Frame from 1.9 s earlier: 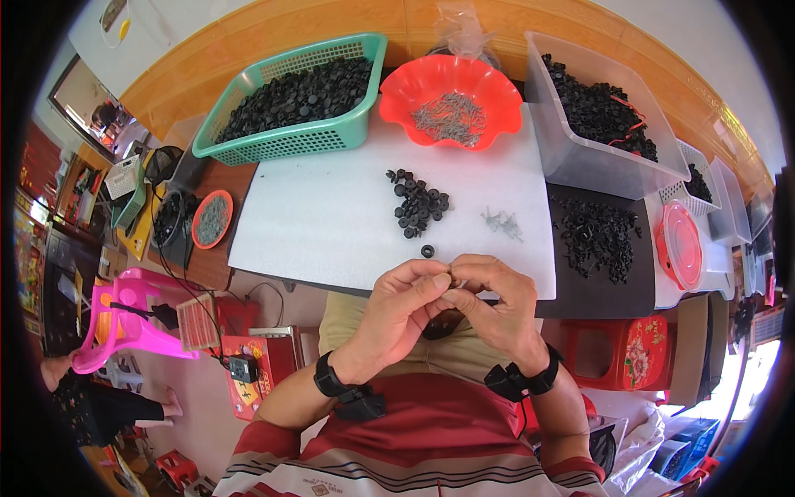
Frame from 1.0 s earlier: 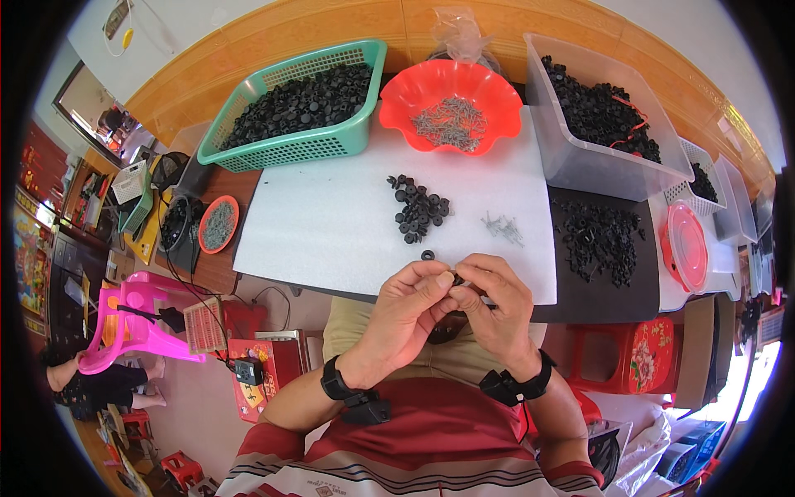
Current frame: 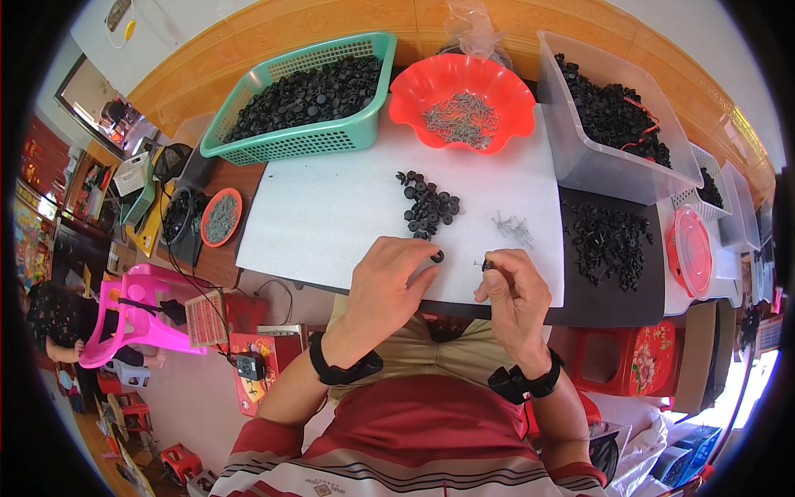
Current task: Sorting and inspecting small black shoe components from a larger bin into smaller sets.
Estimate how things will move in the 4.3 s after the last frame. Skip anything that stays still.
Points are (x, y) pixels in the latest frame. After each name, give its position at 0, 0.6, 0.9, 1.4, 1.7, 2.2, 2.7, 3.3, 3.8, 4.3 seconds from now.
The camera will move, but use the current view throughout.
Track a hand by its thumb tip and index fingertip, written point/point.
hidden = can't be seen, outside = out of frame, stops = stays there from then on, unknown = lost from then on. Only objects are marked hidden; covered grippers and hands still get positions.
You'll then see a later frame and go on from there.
black round plastic cap: (437, 256) (436, 264) (392, 234) (393, 204) (454, 188) (598, 214) hidden hidden hidden hidden
left hand: (431, 267)/(432, 247) (437, 275)/(437, 261) (391, 245)/(390, 232) (386, 217)/(384, 202) (444, 200)/(447, 179) (593, 222)/(597, 211) (603, 216)/(604, 209) (540, 190)/(539, 176) (403, 223)/(409, 203) (403, 226)/(411, 211)
right hand: (488, 272)/(486, 258) (488, 278)/(487, 263) (490, 276)/(489, 261) (476, 270)/(474, 256) (480, 270)/(475, 258) (475, 265)/(473, 259) (468, 261)/(467, 260) (473, 270)/(476, 257) (484, 271)/(481, 260) (488, 270)/(485, 259)

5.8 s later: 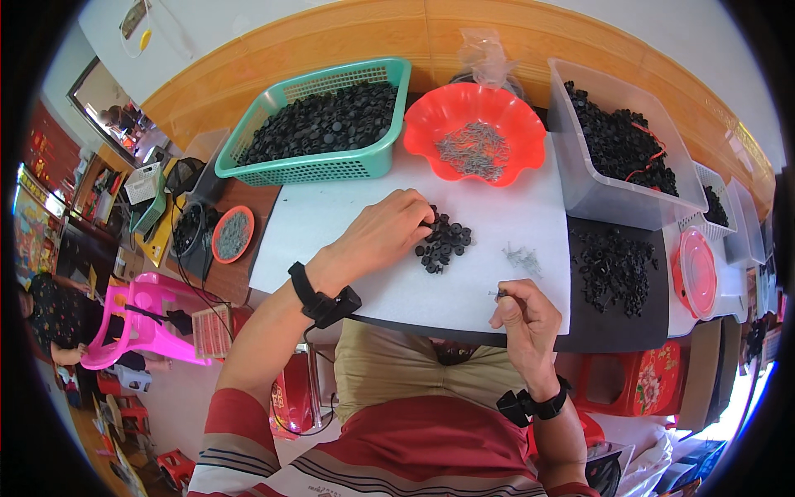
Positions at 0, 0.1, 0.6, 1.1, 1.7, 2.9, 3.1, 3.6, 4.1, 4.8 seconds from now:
small black piece with metal pin: (502, 293) (502, 293) (504, 290) (467, 260) (470, 270) (451, 280) stops
black round plastic cap: hidden hidden (421, 241) (455, 276) (434, 268) (441, 277) (441, 279) (443, 281) stops
left hand: (424, 233)/(425, 219) (422, 233)/(423, 217) (414, 241)/(417, 236) (445, 281)/(453, 267) (417, 269)/(427, 257) (426, 278)/(436, 263) (426, 281)/(436, 267) (428, 284)/(439, 270) (432, 285)/(442, 270) (435, 286)/(446, 273)
right hand: (501, 300)/(498, 289) (501, 300)/(498, 289) (501, 297)/(499, 286) (460, 266)/(470, 250) (467, 278)/(467, 263) (447, 289)/(454, 271) (446, 290)/(453, 269) (442, 297)/(453, 277) stops

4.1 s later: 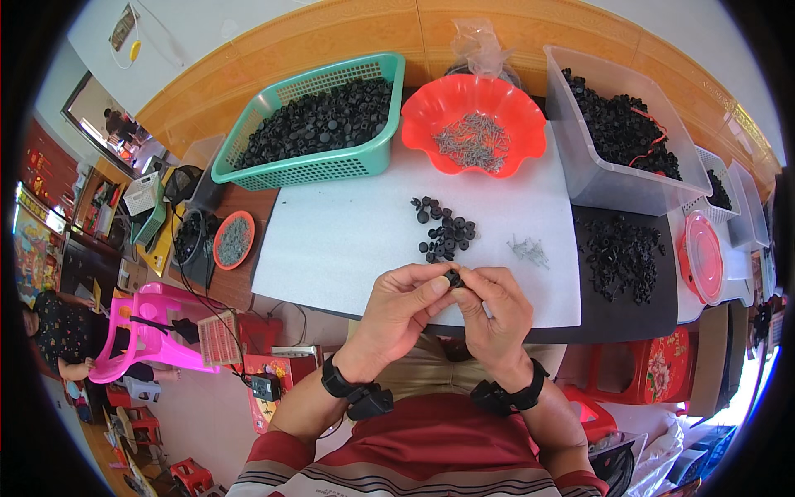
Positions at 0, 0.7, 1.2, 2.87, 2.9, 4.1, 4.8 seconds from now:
black round plastic cap: (452, 277) (454, 279) (462, 290) hidden hidden hidden hidden
left hand: (437, 282)/(447, 266) (440, 283)/(451, 268) (447, 297)/(459, 278) (334, 141)/(333, 131) (335, 138)/(333, 128) (416, 256)/(418, 241) (430, 261)/(430, 246)
right hand: (452, 290)/(461, 267) (453, 290)/(464, 270) (456, 297)/(468, 282) (477, 332)/(479, 325) (477, 331)/(480, 323) (478, 272)/(477, 256) (479, 257)/(476, 243)

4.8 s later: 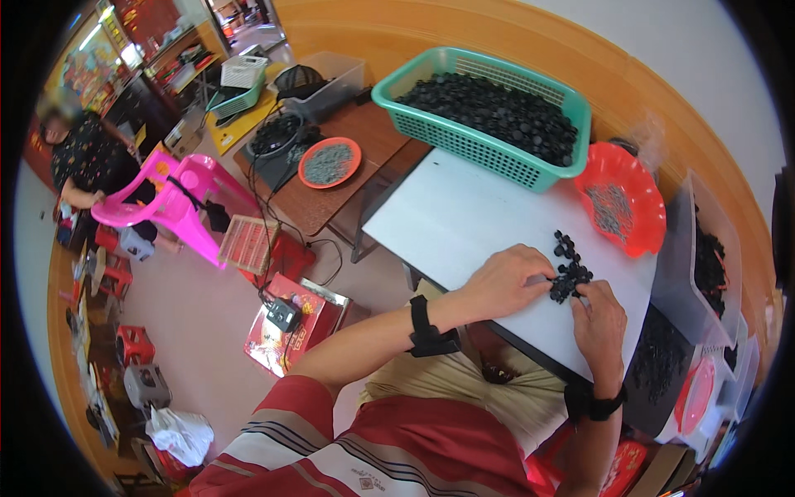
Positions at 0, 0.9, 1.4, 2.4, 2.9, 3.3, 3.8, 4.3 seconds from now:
small black plastic disc: hidden (571, 295) (571, 295) (571, 295) (573, 298) (557, 310) (541, 317) (545, 321)
left hand: (544, 288)/(550, 275) (537, 286)/(545, 272) (535, 289)/(544, 275) (536, 290)/(543, 277) (534, 290)/(543, 276) (544, 310)/(551, 294) (540, 324)/(546, 309) (543, 331)/(549, 316)
right hand: (576, 304)/(580, 292) (581, 300)/(585, 285) (579, 295)/(576, 281) (575, 303)/(577, 286) (575, 308)/(577, 294) (557, 324)/(568, 306) (611, 309)/(611, 303) (607, 303)/(606, 294)

